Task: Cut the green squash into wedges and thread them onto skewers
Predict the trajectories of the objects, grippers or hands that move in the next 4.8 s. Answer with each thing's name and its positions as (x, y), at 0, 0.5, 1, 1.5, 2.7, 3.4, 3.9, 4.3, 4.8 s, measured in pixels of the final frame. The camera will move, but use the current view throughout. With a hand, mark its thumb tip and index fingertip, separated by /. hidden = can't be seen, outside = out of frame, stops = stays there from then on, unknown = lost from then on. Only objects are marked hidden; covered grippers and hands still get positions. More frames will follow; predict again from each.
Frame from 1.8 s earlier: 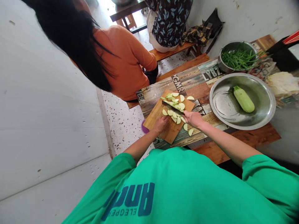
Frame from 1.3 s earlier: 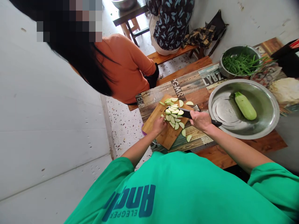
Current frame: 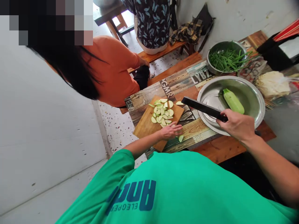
black cleaver: (200, 107) (205, 125) (206, 126) (203, 127) (168, 125) (182, 114) (180, 117) (198, 118) (250, 127)
pile of squash wedges: (163, 112) (163, 112) (163, 112) (164, 114) (167, 113) (172, 107) stops
left hand: (176, 135)/(183, 133) (183, 136)/(183, 138) (183, 137)/(183, 138) (174, 111)/(178, 107) (157, 146)/(152, 133) unknown
right hand: (217, 117)/(222, 115) (219, 139)/(222, 137) (220, 140)/(222, 140) (218, 141)/(219, 140) (181, 131)/(183, 132) (191, 124)/(192, 126) (191, 130)/(191, 133) (207, 131)/(204, 134) (246, 142)/(238, 146)

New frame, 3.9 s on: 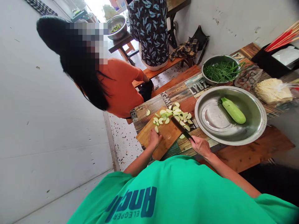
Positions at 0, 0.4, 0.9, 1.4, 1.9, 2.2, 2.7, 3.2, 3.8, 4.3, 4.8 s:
black cleaver: (179, 126) (196, 127) (250, 135) (269, 155) (218, 125) (168, 130) (164, 137) (163, 137) (167, 136) (164, 135) (162, 138)
green squash: (234, 111) (234, 111) (234, 111) (234, 114) (178, 124) (153, 137) (153, 139) (154, 139) (149, 138) (148, 142) (149, 141)
right hand: (190, 139)/(191, 141) (205, 140)/(204, 143) (245, 151)/(240, 155) (260, 168)/(252, 171) (219, 146)/(216, 150) (176, 144)/(178, 146) (171, 149)/(173, 150) (171, 150)/(173, 150) (174, 148)/(176, 148) (172, 147)/(174, 148) (171, 151)/(173, 151)

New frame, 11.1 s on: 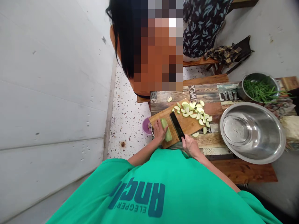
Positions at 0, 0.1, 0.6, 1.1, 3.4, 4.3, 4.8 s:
black cleaver: (176, 125) (174, 126) (173, 127) (172, 126) (199, 135) stops
green squash: (166, 129) (165, 130) (168, 128) (167, 128) (173, 126) (173, 126) (176, 131)
right hand: (182, 138)/(183, 139) (180, 139)/(181, 140) (178, 140)/(180, 140) (177, 138)/(179, 139) (198, 146)/(199, 151) stops

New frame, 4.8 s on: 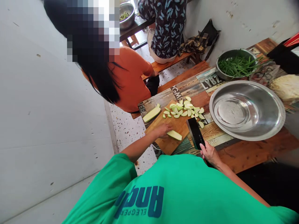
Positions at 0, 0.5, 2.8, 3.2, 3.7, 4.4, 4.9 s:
black cleaver: (195, 133) (187, 133) (177, 126) (178, 124) (177, 128) stops
left hand: (169, 135)/(172, 132) (168, 143)/(165, 135) (172, 133)/(171, 131) (172, 132)/(172, 130) (172, 132)/(171, 132) (171, 134)/(172, 131) (171, 134)/(171, 132)
right hand: (200, 144)/(202, 148) (194, 143)/(195, 145) (193, 134)/(190, 133) (193, 135)/(190, 133) (191, 136)/(190, 135) (191, 138)/(189, 136) (191, 140)/(189, 139)

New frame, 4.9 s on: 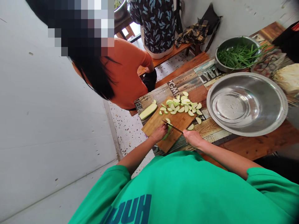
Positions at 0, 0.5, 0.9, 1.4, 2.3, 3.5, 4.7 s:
black cleaver: (172, 126) (174, 124) (173, 128) (172, 128) (172, 129) (173, 124) (170, 133)
right hand: (188, 136)/(186, 135) (187, 134)/(187, 133) (186, 136)/(186, 135) (187, 137)/(186, 136) (184, 136)/(186, 136) (183, 132)/(185, 131) (181, 138)/(184, 138)

